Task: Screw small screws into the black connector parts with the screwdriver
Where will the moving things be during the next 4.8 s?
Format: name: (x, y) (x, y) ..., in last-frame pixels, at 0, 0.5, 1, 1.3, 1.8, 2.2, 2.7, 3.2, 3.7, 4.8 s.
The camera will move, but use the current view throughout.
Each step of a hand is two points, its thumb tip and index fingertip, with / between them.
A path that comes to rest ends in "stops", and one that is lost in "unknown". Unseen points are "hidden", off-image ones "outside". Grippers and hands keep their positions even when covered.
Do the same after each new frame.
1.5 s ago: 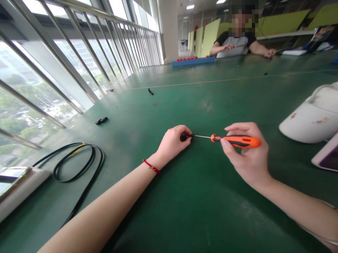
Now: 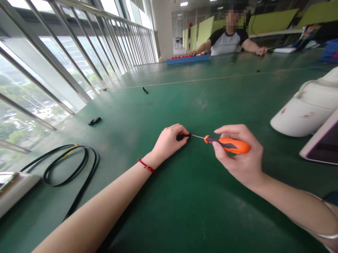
orange and gray screwdriver: (224, 143) (225, 137) (227, 148) (226, 133) (227, 146) (227, 147) (225, 137) (226, 146) (226, 146) (224, 141)
right hand: (213, 143)/(218, 136) (215, 143)/(222, 128) (213, 144)/(217, 133) (215, 141)/(222, 127) (213, 142)/(215, 138) (212, 141)/(213, 137) (214, 142)/(219, 129) (212, 143)/(216, 131) (213, 142)/(215, 134) (212, 142)/(217, 129)

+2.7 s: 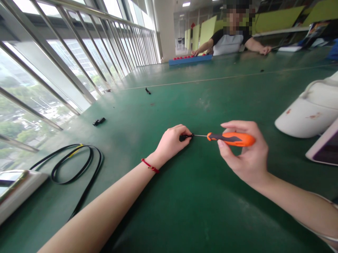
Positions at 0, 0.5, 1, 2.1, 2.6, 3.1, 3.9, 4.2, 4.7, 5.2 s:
orange and gray screwdriver: (229, 138) (230, 147) (229, 147) (227, 141) (226, 139) (229, 148) (229, 146) (230, 147) (226, 136) (226, 146)
right hand: (217, 142)/(222, 130) (216, 144)/(219, 131) (216, 142)/(218, 135) (215, 142)/(221, 130) (217, 144)/(224, 131) (215, 144)/(219, 135) (216, 143)/(218, 140) (215, 143)/(217, 138) (216, 144)/(222, 130) (215, 144)/(215, 140)

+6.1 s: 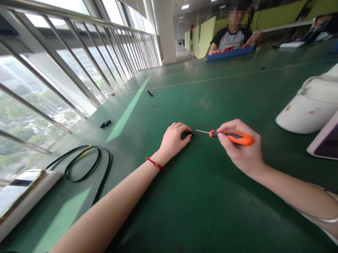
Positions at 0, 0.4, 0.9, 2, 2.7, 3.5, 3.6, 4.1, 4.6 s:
right hand: (218, 135)/(219, 135) (218, 136)/(220, 140) (217, 137)/(219, 140) (216, 140)/(217, 142) (216, 138)/(222, 125) (216, 139)/(222, 127) (214, 139)/(219, 134) (216, 138)/(220, 131) (216, 139)/(224, 121)

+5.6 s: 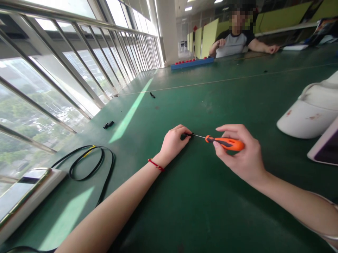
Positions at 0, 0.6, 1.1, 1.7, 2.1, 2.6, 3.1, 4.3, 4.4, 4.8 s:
orange and gray screwdriver: (222, 142) (224, 142) (223, 136) (220, 142) (218, 141) (222, 147) (221, 140) (213, 138) stops
small black connector part: (187, 136) (186, 135) (186, 135) (186, 135) (186, 135) (187, 135) (186, 135) (189, 134) (190, 133) (200, 138)
left hand: (188, 137)/(191, 136) (188, 137)/(191, 136) (187, 136)/(191, 135) (188, 136)/(192, 136) (188, 137)/(192, 136) (189, 137)/(192, 137) (189, 136)/(193, 136) (189, 133)/(190, 134) (190, 132)/(191, 133) (199, 140)/(199, 138)
right hand: (214, 143)/(217, 133) (216, 141)/(216, 138) (216, 142)/(220, 129) (215, 146)/(216, 135) (212, 146)/(212, 133) (211, 147)/(213, 136) (214, 145)/(217, 133) (207, 140)/(204, 138) (205, 140)/(202, 139) (204, 143)/(202, 137)

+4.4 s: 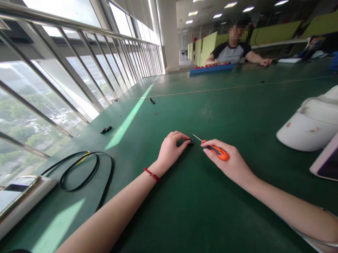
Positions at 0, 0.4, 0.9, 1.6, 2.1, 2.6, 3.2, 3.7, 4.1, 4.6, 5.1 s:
small black connector part: (189, 142) (200, 148) (199, 150) (187, 144) (118, 133) (119, 139) (118, 137) (119, 138) (119, 138) (157, 126) (189, 135)
left hand: (189, 142)/(190, 142) (199, 150)/(199, 147) (198, 152)/(198, 151) (188, 147)/(189, 147) (122, 134)/(120, 133) (116, 137)/(114, 136) (118, 139)/(116, 138) (118, 139)/(116, 139) (118, 140)/(117, 139) (160, 129)/(157, 127) (190, 137)/(193, 134)
right hand: (205, 151)/(202, 149) (204, 153)/(202, 147) (204, 152)/(203, 150) (207, 150)/(204, 148) (207, 153)/(203, 150) (206, 154)/(203, 151) (206, 155)/(203, 152) (206, 155)/(203, 152) (206, 155)/(202, 152) (205, 155)/(202, 152) (202, 158)/(199, 155)

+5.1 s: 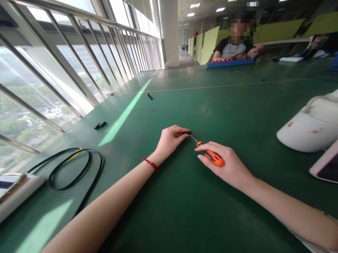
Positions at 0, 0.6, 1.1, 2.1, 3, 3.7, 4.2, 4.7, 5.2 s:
orange and gray screwdriver: (209, 153) (223, 154) (227, 149) (229, 142) (227, 151) (226, 152) (228, 150) (225, 149) (225, 147)
left hand: (189, 135)/(191, 132) (188, 137)/(191, 134) (189, 138)/(192, 136) (189, 139)/(191, 138) (188, 140)/(191, 139) (188, 140)/(192, 139) (188, 140)/(191, 139) (185, 137)/(185, 135) (185, 137)/(189, 132)
right hand: (200, 157)/(197, 154) (213, 153)/(209, 157) (216, 145)/(215, 144) (218, 146)/(226, 135) (214, 147)/(218, 141) (215, 148)/(220, 137) (217, 146)/(219, 141) (217, 146)/(216, 148) (216, 145)/(215, 146)

